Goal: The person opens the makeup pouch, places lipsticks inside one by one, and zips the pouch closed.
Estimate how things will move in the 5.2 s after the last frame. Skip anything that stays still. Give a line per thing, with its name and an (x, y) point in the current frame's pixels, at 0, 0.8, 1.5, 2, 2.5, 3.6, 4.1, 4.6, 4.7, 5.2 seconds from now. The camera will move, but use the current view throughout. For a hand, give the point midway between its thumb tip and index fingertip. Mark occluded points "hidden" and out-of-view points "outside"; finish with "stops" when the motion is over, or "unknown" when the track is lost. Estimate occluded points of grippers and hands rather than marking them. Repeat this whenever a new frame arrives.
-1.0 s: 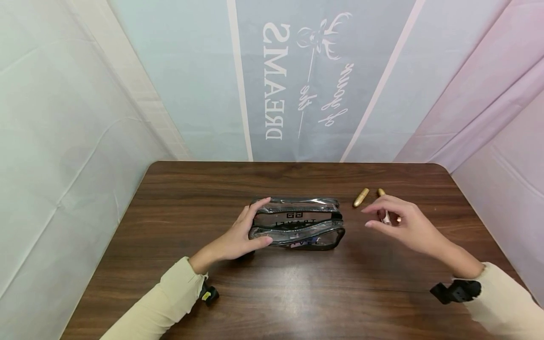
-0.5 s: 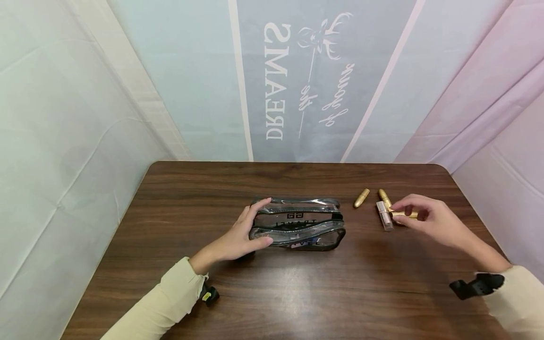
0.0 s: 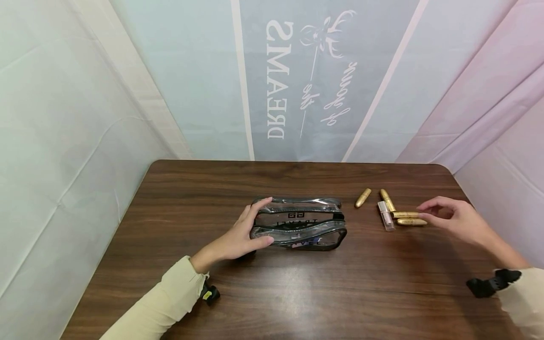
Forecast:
gold lipstick tube: (411, 222) (411, 222) (410, 222) (409, 223) (406, 223) (405, 217) (400, 212) (392, 210) (391, 210) (376, 208)
right hand: (429, 215) (435, 222) (426, 224) (421, 224) (418, 226) (420, 221) (413, 215) (406, 215) (404, 214) (389, 211)

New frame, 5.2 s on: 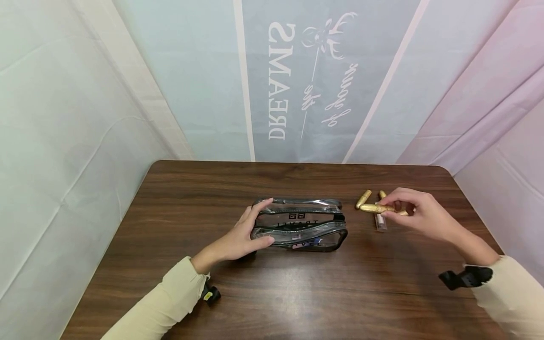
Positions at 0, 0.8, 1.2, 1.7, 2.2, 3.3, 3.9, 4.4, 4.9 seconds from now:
gold lipstick tube: (377, 209) (347, 209) (327, 209) (309, 212) (305, 215) (295, 224) stops
right hand: (390, 212) (358, 213) (337, 213) (319, 216) stops

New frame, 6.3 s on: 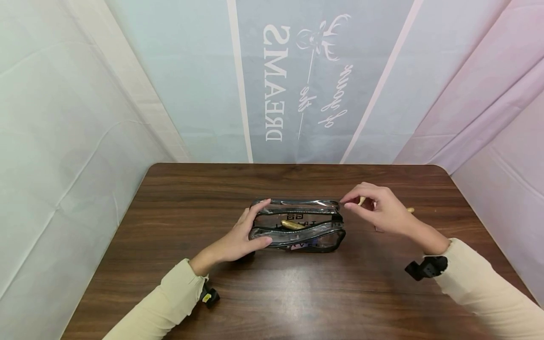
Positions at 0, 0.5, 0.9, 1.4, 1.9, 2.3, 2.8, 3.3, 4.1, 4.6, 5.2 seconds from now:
gold lipstick tube: (409, 211) (409, 211) (409, 211) (409, 211) (409, 211) (401, 214) (401, 215) (400, 216) (396, 215) (392, 213) (381, 210)
right hand: (351, 207) (373, 202) (394, 197) (411, 199) (414, 206) (413, 211) (411, 217) (409, 219) (406, 216) (401, 214) (390, 213)

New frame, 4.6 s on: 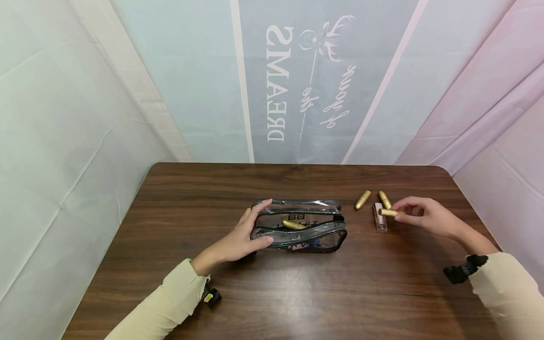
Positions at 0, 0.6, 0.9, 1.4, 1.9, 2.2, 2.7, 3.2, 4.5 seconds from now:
gold lipstick tube: (394, 213) (384, 211) (377, 210) (360, 208) (341, 210) (330, 211) (314, 214) (313, 214) (301, 226)
right hand: (402, 215) (392, 214) (384, 214) (368, 212) (347, 214) (335, 215) (319, 218) stops

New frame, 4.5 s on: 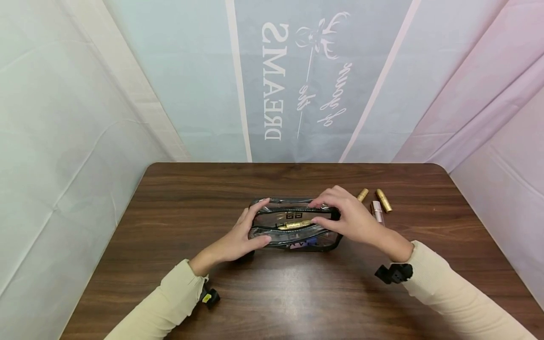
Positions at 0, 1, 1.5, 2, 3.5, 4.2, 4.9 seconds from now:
right hand: (316, 216) (322, 213) (331, 209) (350, 202) (394, 195) (395, 204) (392, 203)

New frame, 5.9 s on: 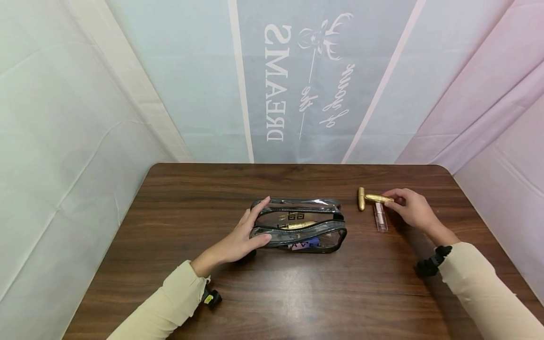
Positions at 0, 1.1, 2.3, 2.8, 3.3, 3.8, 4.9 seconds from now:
gold lipstick tube: (379, 198) (371, 194) (345, 203) (325, 206) (311, 211) (309, 215) (298, 225)
right hand: (391, 201) (383, 197) (356, 206) (337, 209) (323, 213) stops

